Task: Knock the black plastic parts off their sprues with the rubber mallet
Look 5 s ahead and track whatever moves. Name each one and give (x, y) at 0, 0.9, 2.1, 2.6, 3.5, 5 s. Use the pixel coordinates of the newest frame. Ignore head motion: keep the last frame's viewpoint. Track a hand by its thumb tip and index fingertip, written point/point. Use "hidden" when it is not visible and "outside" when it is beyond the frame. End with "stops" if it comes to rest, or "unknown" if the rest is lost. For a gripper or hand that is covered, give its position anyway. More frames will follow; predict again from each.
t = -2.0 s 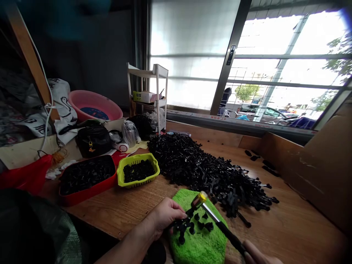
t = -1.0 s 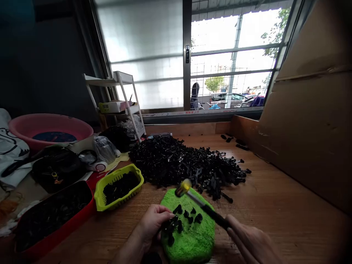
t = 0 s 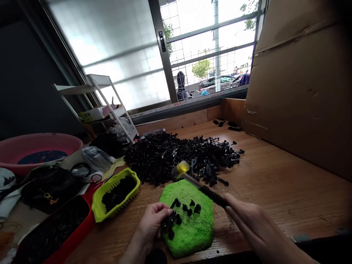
rubber mallet with yellow tip: (206, 191) (216, 190) (217, 190) (219, 191) (217, 190) hidden
bunch of black plastic sprues: (171, 219) (169, 217) (174, 210) (172, 211) (171, 211) (142, 233)
left hand: (173, 209)/(170, 214) (172, 208)/(169, 214) (183, 218)/(184, 221) (172, 214)/(168, 218) (175, 206)/(170, 202) (143, 239)/(142, 224)
right hand: (225, 211)/(225, 217) (232, 202)/(230, 213) (223, 194)/(225, 204) (224, 195)/(226, 204) (222, 195)/(222, 203) unknown

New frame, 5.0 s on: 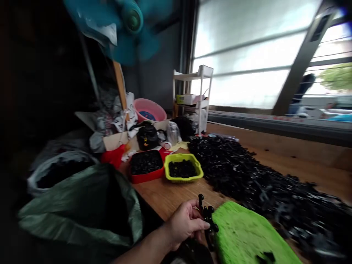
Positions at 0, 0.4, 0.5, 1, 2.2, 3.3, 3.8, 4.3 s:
bunch of black plastic sprues: (206, 219) (110, 202) hidden hidden hidden hidden hidden hidden
small black plastic cap: (265, 248) (265, 248) (265, 248) (265, 248) (265, 248) (256, 238) (251, 234) hidden
small black plastic cap: (261, 260) (261, 260) (261, 260) (261, 260) (242, 243) hidden (245, 240) hidden
left hand: (209, 225)/(206, 211) (119, 202)/(112, 203) unknown

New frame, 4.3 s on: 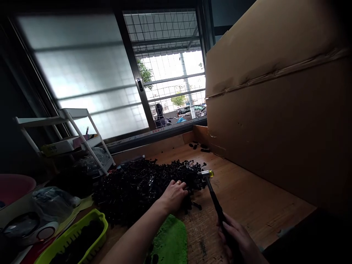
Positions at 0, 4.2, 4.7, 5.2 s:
left hand: (184, 198)/(187, 199) outside (131, 263)/outside (131, 261)/outside

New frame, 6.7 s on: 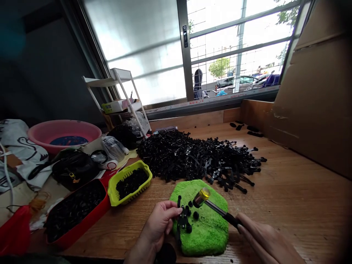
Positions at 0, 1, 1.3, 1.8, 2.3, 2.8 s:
rubber mallet with yellow tip: hidden (225, 199) (221, 208) (227, 207) (221, 207) (221, 193)
left hand: (182, 209)/(179, 211) (184, 211)/(179, 212) (182, 210)/(178, 211) (186, 207)/(181, 204) stops

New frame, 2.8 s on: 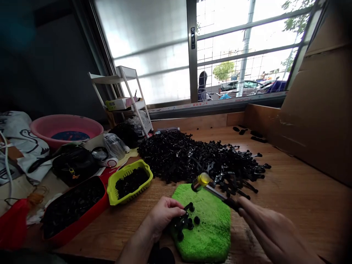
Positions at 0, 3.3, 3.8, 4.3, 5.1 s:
rubber mallet with yellow tip: (225, 199) hidden hidden (308, 211) (307, 212)
left hand: (186, 212)/(183, 209) outside outside/(199, 204) outside/(213, 201) outside

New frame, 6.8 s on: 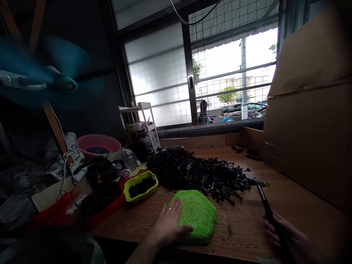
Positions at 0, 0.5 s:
left hand: (192, 228)/(183, 201) (181, 211)/(179, 204)

